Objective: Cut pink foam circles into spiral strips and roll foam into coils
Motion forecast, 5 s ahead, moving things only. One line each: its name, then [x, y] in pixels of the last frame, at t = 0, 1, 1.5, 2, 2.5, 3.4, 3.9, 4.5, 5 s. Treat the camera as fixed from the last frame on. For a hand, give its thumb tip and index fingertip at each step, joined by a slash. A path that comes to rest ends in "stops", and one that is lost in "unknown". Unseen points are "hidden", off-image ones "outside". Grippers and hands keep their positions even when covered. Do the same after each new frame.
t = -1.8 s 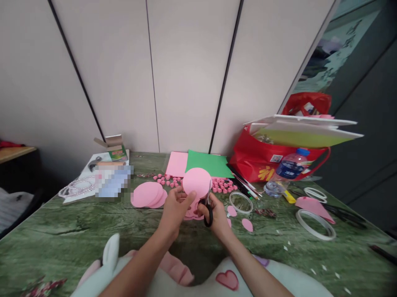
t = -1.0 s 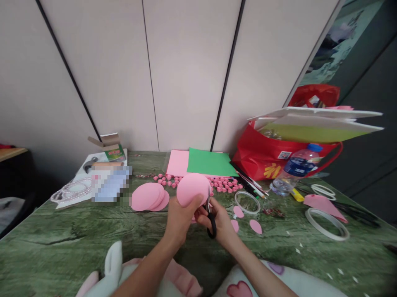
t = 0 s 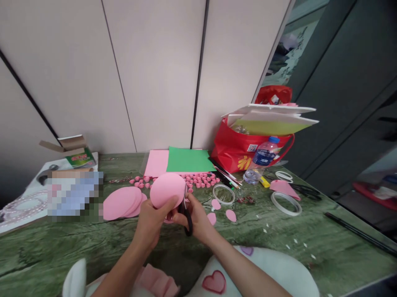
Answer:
left hand: [178, 199]/[177, 202] [175, 196]/[174, 206] [176, 199]/[172, 210] [174, 196]/[174, 206] [176, 198]/[171, 210] [177, 199]/[174, 210] [178, 199]/[172, 210] [175, 195]/[174, 205] [177, 199]/[172, 211]
right hand: [174, 219]/[177, 201] [173, 222]/[180, 206] [171, 224]/[179, 204] [172, 224]/[177, 209] [171, 225]/[177, 206] [171, 227]/[177, 202] [172, 224]/[176, 208] [171, 223]/[177, 208] [172, 226]/[179, 203]

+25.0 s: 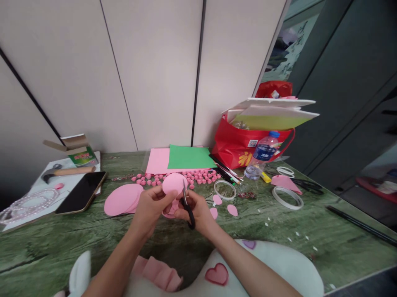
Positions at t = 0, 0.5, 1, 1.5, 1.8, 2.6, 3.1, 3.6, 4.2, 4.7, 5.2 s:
left hand: [179, 193]/[175, 198] [176, 191]/[173, 196] [175, 189]/[176, 195] [180, 194]/[177, 201] [178, 193]/[176, 199] [176, 190]/[174, 195] [172, 187]/[170, 195] [175, 189]/[174, 195] [180, 192]/[176, 200] [177, 191]/[173, 197] [174, 189]/[171, 198]
right hand: [173, 218]/[179, 202] [173, 218]/[180, 204] [171, 223]/[177, 209] [172, 222]/[178, 202] [172, 221]/[177, 203] [173, 219]/[178, 204] [173, 218]/[179, 205] [170, 225]/[176, 210] [173, 220]/[178, 206] [174, 215]/[178, 208] [170, 223]/[175, 211]

